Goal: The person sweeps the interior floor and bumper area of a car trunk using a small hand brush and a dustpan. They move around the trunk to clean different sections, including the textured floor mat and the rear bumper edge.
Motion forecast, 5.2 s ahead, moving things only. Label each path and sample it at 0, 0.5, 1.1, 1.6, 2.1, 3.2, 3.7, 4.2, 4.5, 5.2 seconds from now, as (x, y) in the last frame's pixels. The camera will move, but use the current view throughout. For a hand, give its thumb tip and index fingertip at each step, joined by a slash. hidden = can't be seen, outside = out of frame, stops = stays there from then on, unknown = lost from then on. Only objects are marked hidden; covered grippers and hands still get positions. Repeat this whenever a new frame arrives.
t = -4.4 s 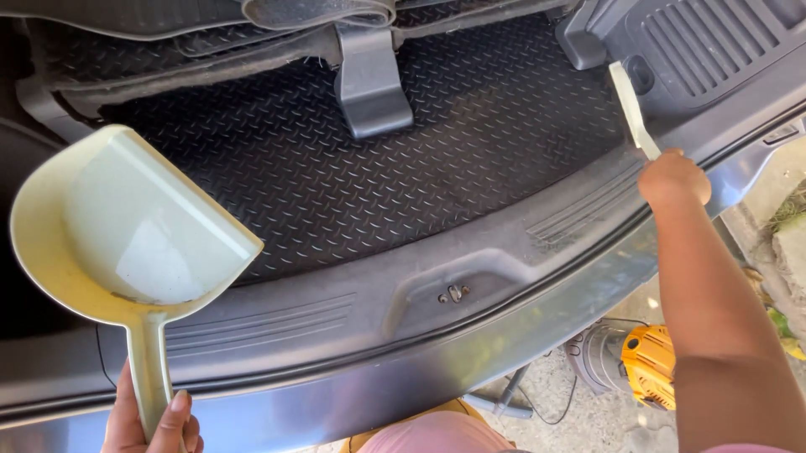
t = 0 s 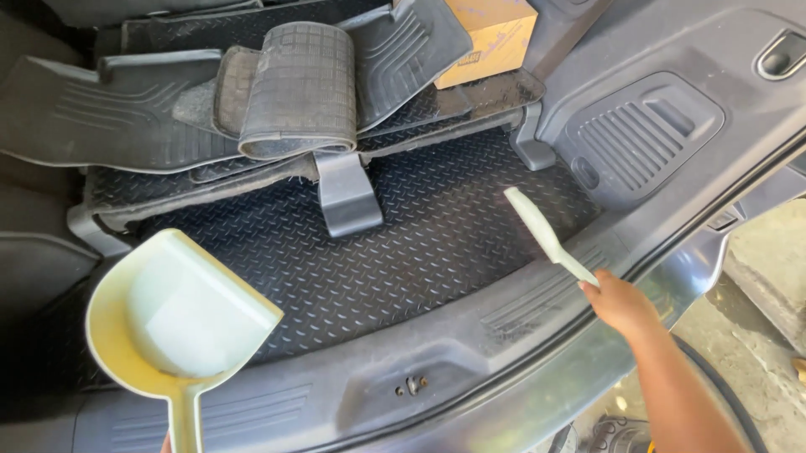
pale green dustpan: hidden hidden (169, 431) (279, 424) outside outside outside outside outside outside
hand brush with dark bristles: (547, 237) (506, 296) (618, 431) outside outside (547, 440) outside outside outside (527, 452)
right hand: (584, 282)/(595, 284) (530, 367)/(543, 374) outside outside outside outside outside outside outside outside

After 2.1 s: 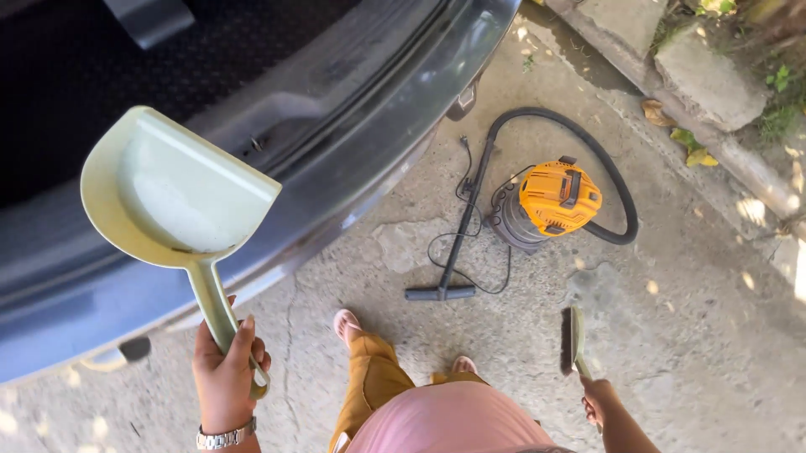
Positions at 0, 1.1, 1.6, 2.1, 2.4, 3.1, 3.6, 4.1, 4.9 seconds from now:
pale green dustpan: (179, 208) outside outside outside outside (20, 372) (24, 373) (21, 376) (39, 380)
hand brush with dark bristles: (574, 345) (383, 153) (141, 349) (201, 301) (457, 167) (373, 172) (386, 148) (390, 156) (481, 13)
left hand: (246, 323)/(233, 303) outside outside outside outside (153, 426)/(131, 422) (164, 421)/(139, 417) (161, 424)/(140, 422) (148, 441)/(118, 443)
right hand: (582, 373)/(582, 390) (411, 190)/(421, 195) (195, 376)/(214, 372) (257, 330)/(265, 333) (467, 211)/(471, 221) (430, 194)/(440, 191) (444, 164)/(453, 164) (447, 165)/(455, 159) (498, 33)/(492, 62)

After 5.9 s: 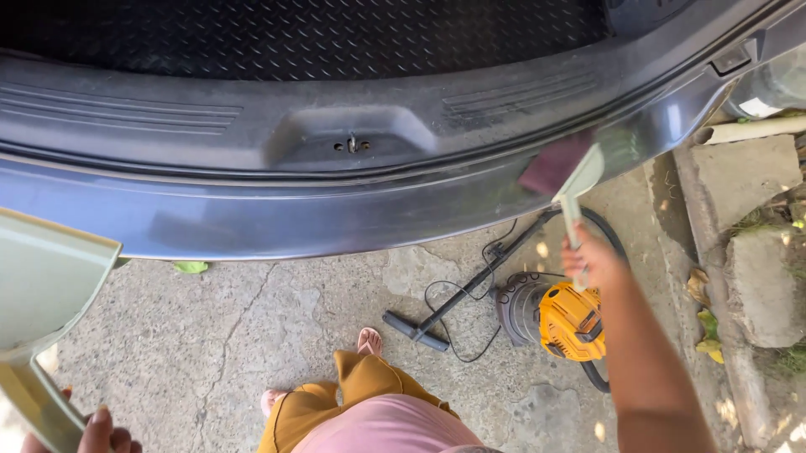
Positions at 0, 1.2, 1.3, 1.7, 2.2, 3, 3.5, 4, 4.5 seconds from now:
hand brush with dark bristles: (573, 182) (54, 185) (19, 199) outside outside (93, 246) (479, 296) (98, 291) (302, 296)
right hand: (574, 217)/(564, 239) (147, 236)/(153, 226) (113, 237)/(118, 223) (44, 256)/(24, 225) (8, 268)/(15, 261) (172, 300)/(167, 264) (455, 351)/(471, 345) (151, 358)/(158, 333) (317, 344)/(324, 347)

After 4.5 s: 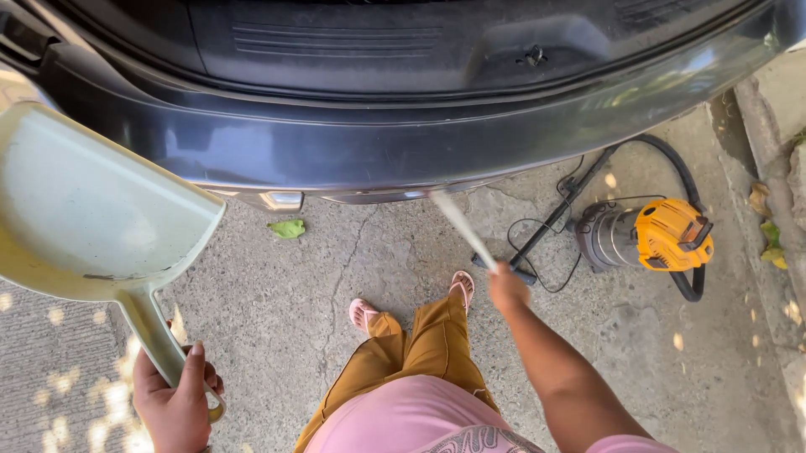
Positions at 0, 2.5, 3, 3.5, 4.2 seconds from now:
pale green dustpan: (101, 224) hidden hidden (361, 44) (354, 67)
hand brush with dark bristles: (463, 228) (629, 155) (762, 114) (594, 153) (561, 169)
right hand: (490, 268)/(492, 272) (616, 163)/(604, 174) (726, 174)/(723, 182) (624, 210)/(625, 209) (618, 216)/(615, 215)

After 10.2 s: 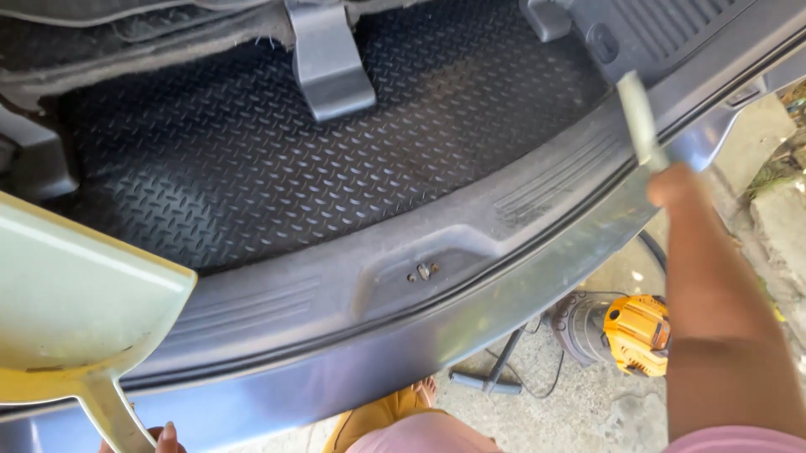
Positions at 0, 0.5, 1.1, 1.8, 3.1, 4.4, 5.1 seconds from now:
pale green dustpan: hidden (80, 367) (103, 444) outside outside outside outside
hand brush with dark bristles: (640, 122) (513, 209) (397, 298) (387, 306) (134, 429) (120, 422) outside
right hand: (656, 179)/(669, 184) (552, 276)/(562, 281) (451, 354)/(462, 353) (431, 367)/(444, 364) outside outside/(206, 442) outside

